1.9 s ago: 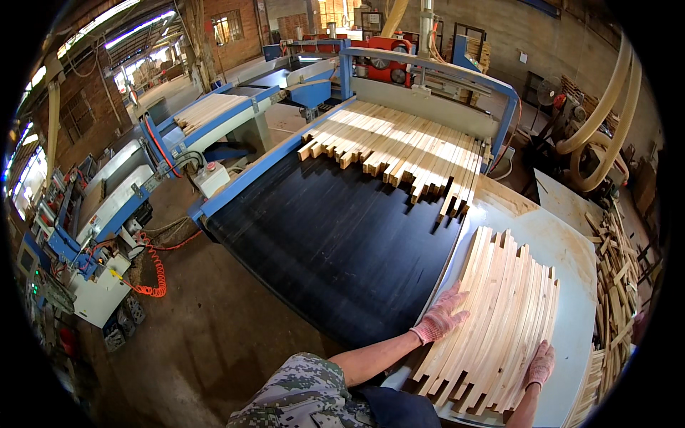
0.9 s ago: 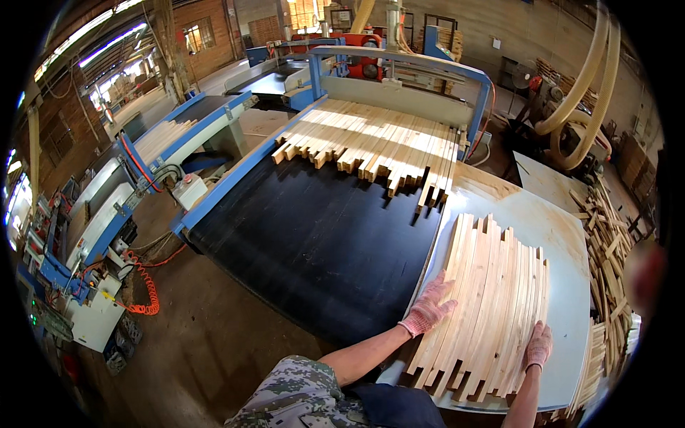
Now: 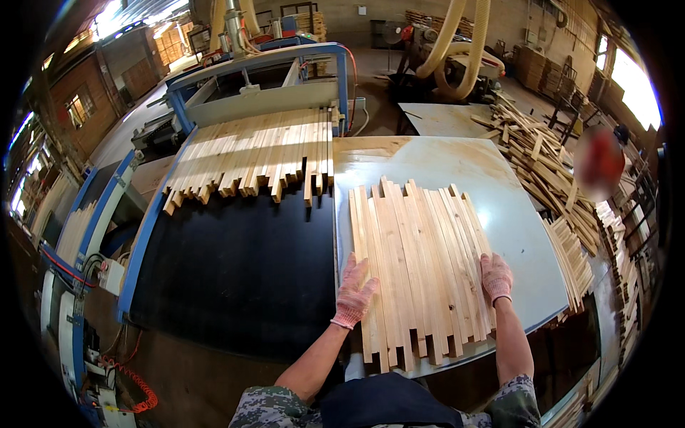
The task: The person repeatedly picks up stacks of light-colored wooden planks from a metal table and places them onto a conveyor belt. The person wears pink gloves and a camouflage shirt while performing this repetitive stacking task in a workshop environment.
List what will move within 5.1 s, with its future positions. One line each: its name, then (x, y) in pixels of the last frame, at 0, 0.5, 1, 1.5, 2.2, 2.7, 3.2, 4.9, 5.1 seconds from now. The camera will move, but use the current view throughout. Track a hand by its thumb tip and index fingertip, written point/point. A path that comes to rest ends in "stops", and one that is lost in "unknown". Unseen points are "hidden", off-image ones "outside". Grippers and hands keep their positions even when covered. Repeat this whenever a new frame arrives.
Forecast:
wide batch of light wooden planks: (417, 270) (418, 269) (417, 271) (416, 269) (418, 268) (293, 275) (177, 266) hidden hidden
left hand: (376, 281)/(366, 263) (374, 281)/(365, 262) (374, 281)/(364, 262) (374, 280)/(364, 260) (385, 300)/(359, 274) (249, 299)/(235, 273) (168, 278)/(153, 267) (545, 384)/(539, 380) (578, 357)/(572, 353)
right hand: (486, 255)/(494, 256) (485, 256)/(495, 255) (485, 256)/(494, 256) (483, 255)/(491, 259) (480, 251)/(484, 264) (356, 273)/(375, 285) (203, 272)/(219, 269) outside (533, 403)/(530, 404)

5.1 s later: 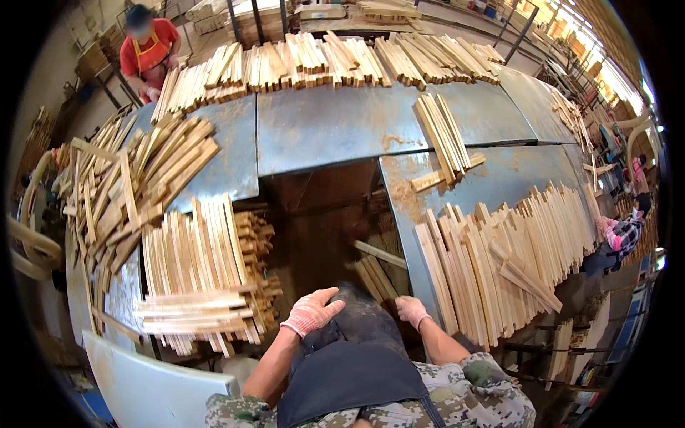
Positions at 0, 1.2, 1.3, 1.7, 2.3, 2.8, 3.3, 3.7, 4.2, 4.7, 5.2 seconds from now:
small bunch of wooden planks: (341, 50) (339, 33) (339, 33) (343, 37) (359, 58) (365, 63) (430, 145) (428, 129) stops
single wide tan plank: (275, 59) (275, 59) (275, 59) (274, 58) (352, 71) (356, 70) (425, 149) (423, 132) stops
bundle of narrow wooden planks: (306, 52) (306, 52) (306, 52) (306, 52) (306, 52) (306, 52) (306, 52) (306, 52) (307, 54) (316, 91) (215, 130)
left hand: (344, 304)/(336, 291) (299, 108)/(291, 114) (292, 97)/(282, 99) (283, 81)/(270, 74) (357, 103)/(351, 97) (335, 121)/(333, 123) (329, 132)/(325, 135) (303, 89)/(291, 88) (311, 78)/(299, 80) (324, 104)/(314, 118) (252, 152)/(240, 166)
right hand: (397, 305)/(398, 310) (348, 72)/(359, 59) (349, 72)/(360, 60) (354, 68)/(360, 65) (361, 84)/(369, 88) (362, 98)/(376, 94) (433, 176)/(450, 168) (372, 99)/(381, 92) (322, 74)/(332, 75) (340, 110)/(346, 109) (253, 138)/(251, 128)

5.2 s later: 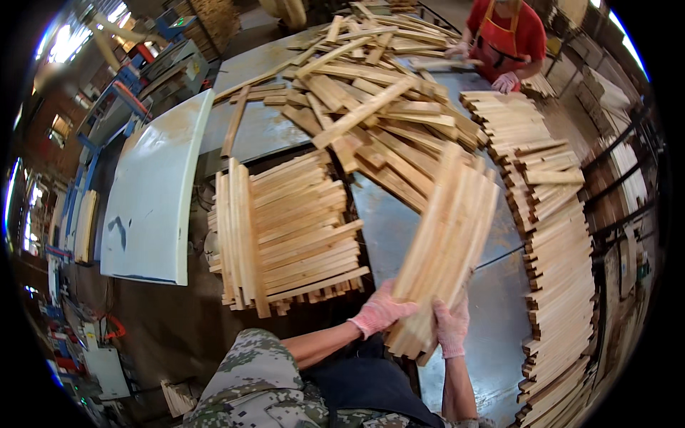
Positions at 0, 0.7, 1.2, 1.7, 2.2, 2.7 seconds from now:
bundle of narrow wooden planks: (444, 248) (274, 221) (281, 228) (304, 231) hidden hidden
left hand: (415, 307)/(404, 285) (271, 260)/(262, 267) (230, 243)/(219, 242) (397, 264)/(399, 252) (519, 274)/(517, 250) (515, 263)/(512, 255)
right hand: (436, 302)/(457, 286) (302, 245)/(321, 236) (283, 252)/(299, 245) (443, 330)/(453, 328) (516, 347)/(517, 356) (522, 342)/(515, 353)

